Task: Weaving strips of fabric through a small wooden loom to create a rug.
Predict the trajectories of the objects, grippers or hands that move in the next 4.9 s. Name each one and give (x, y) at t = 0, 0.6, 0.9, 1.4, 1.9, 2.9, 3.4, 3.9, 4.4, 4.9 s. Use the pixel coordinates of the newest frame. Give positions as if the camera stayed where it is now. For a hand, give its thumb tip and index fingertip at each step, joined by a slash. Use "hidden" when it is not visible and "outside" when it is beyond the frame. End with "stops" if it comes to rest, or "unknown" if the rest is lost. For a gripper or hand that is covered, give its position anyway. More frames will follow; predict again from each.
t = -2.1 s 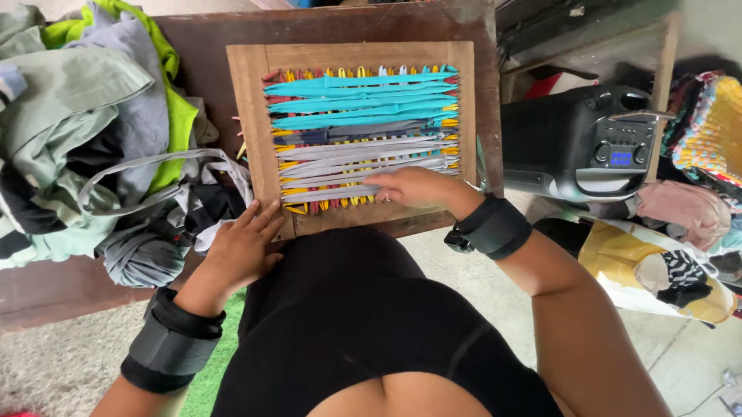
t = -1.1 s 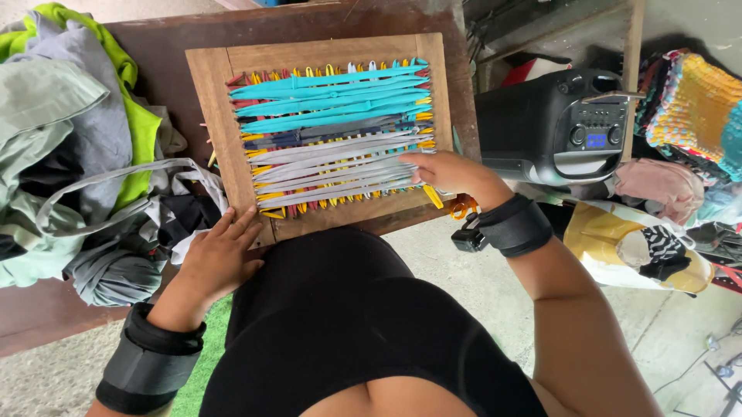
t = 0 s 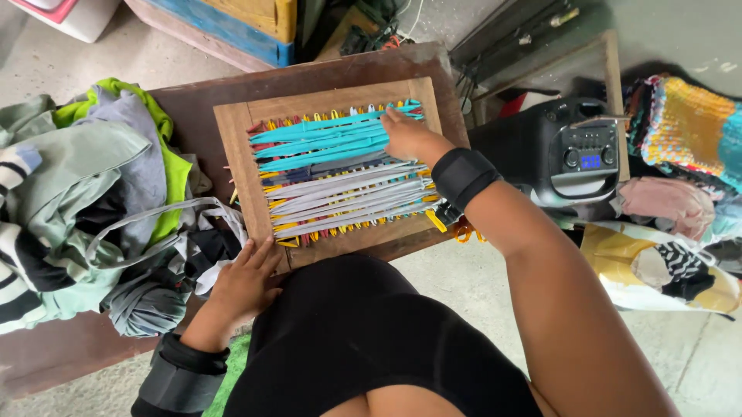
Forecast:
right hand: (387, 149)/(381, 115) (374, 154)/(367, 124) (363, 147)/(351, 124) (347, 150)/(333, 128) (332, 152)/(316, 131) (301, 124)/(306, 120) (310, 120)/(310, 124) (307, 117)/(307, 121) (319, 131)/(320, 127) (307, 149)/(289, 134)

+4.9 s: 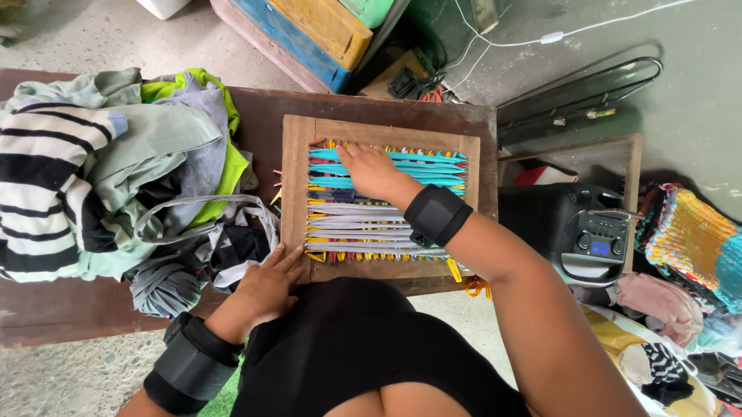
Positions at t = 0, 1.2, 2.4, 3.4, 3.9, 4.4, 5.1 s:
left hand: (290, 304)/(303, 266) (289, 300)/(300, 267) (341, 222)/(343, 169) (299, 276)/(305, 229) (299, 277)/(308, 236) (298, 283)/(309, 242) (350, 261)/(362, 235)
right hand: (353, 166)/(340, 149) (432, 207)/(435, 169) (417, 239)/(424, 183) (455, 244)/(458, 237) (460, 248)/(467, 249) (455, 230)/(448, 216) (451, 240)/(458, 240)

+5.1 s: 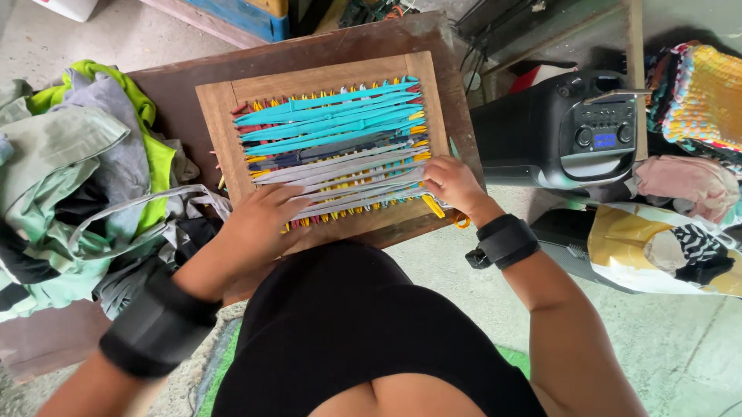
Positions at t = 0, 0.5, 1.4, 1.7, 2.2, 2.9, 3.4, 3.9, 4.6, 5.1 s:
left hand: (305, 232)/(310, 203) (394, 175)/(392, 176) (405, 178)/(402, 174) (412, 175)/(416, 173) (422, 179)/(421, 174) (411, 165)/(410, 168) (428, 165)/(427, 162) (430, 163)/(426, 165) (417, 163)/(417, 160) (409, 161)/(408, 164)
right hand: (425, 179)/(431, 178) (419, 179)/(419, 173) (433, 167)/(434, 163) (432, 169)/(429, 164) (427, 166)/(422, 181) (428, 175)/(428, 178) (435, 172)/(431, 174) (431, 173)/(428, 175) stops

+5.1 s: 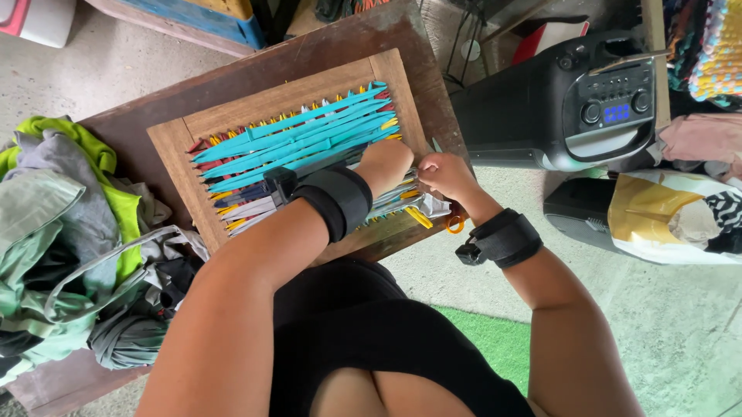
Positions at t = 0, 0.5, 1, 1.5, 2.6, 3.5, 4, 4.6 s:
long grey fabric strip: (141, 240) (141, 240) (141, 240) (141, 240) (141, 240) (141, 240) (141, 240) (150, 286)
left hand: (396, 164)/(397, 165) (391, 164)/(393, 164) (337, 187)/(335, 167) (261, 266)/(240, 226) (280, 279)/(252, 232) (273, 284)/(251, 239) (245, 290)/(216, 241) (159, 314)/(140, 293)
right hand: (418, 174)/(419, 172) (414, 173)/(412, 168) (413, 169)/(412, 162) (405, 161)/(397, 135) (320, 173)/(321, 163) (370, 157)/(353, 128) (413, 202)/(404, 161) (412, 200)/(403, 159)

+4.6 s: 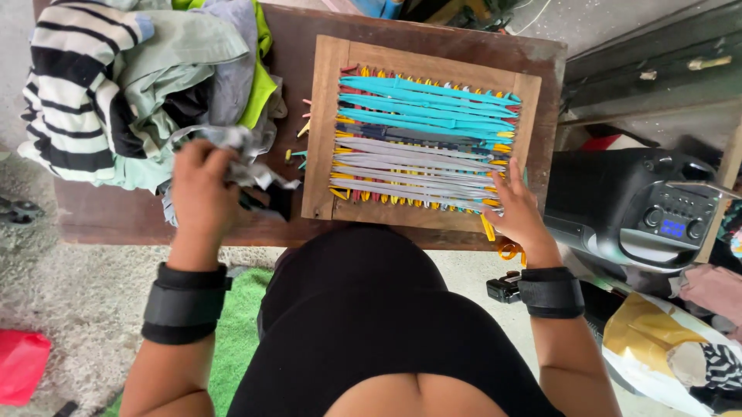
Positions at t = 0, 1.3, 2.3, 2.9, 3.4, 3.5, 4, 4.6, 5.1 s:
wooden loom with fabric strips: (420, 137) (420, 137) (420, 137) (420, 137) (420, 137) (420, 137) (420, 137) (497, 95) (487, 114)
left hand: (231, 183)/(232, 154) (325, 229)/(343, 190) (323, 229)/(341, 192) (324, 230)/(342, 193) (316, 170)/(299, 135) (314, 157)/(299, 129) (320, 134)/(306, 136) (412, 6)/(400, 11) outside/(425, 11)
right hand: (481, 209)/(493, 170) (492, 219)/(498, 210) (478, 247)/(484, 248) (493, 233)/(493, 231) (498, 184)/(515, 164) (496, 174)/(509, 161) (496, 163)/(498, 163) (568, 184)/(557, 181) (521, 226)/(516, 218)

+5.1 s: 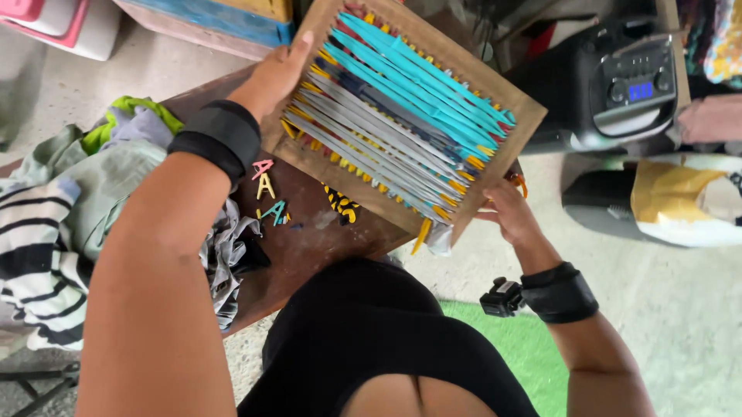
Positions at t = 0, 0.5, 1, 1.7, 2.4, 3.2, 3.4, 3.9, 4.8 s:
wooden loom with fabric strips: (397, 116) (363, 133) (358, 133) (334, 166) (333, 175) stops
pink clothespin: (262, 169) (262, 169) (262, 169) (262, 169) (262, 169) (321, 197) (340, 207) (434, 208) (449, 196)
left hand: (307, 36)/(293, 53) (308, 41)/(279, 39) (307, 64)/(285, 39) (345, 285)/(350, 242) (276, 231)/(267, 216) (252, 204)/(240, 207) (352, 213)/(345, 208) (428, 181)/(432, 191) (324, 231)/(315, 216)
right hand: (488, 190)/(481, 182) (440, 228)/(429, 219) (450, 225)/(450, 206) (491, 185)/(491, 169) (462, 198)/(456, 176) (469, 200)/(467, 176) (447, 216)/(444, 192) (433, 232)/(437, 214) (454, 203)/(447, 193)

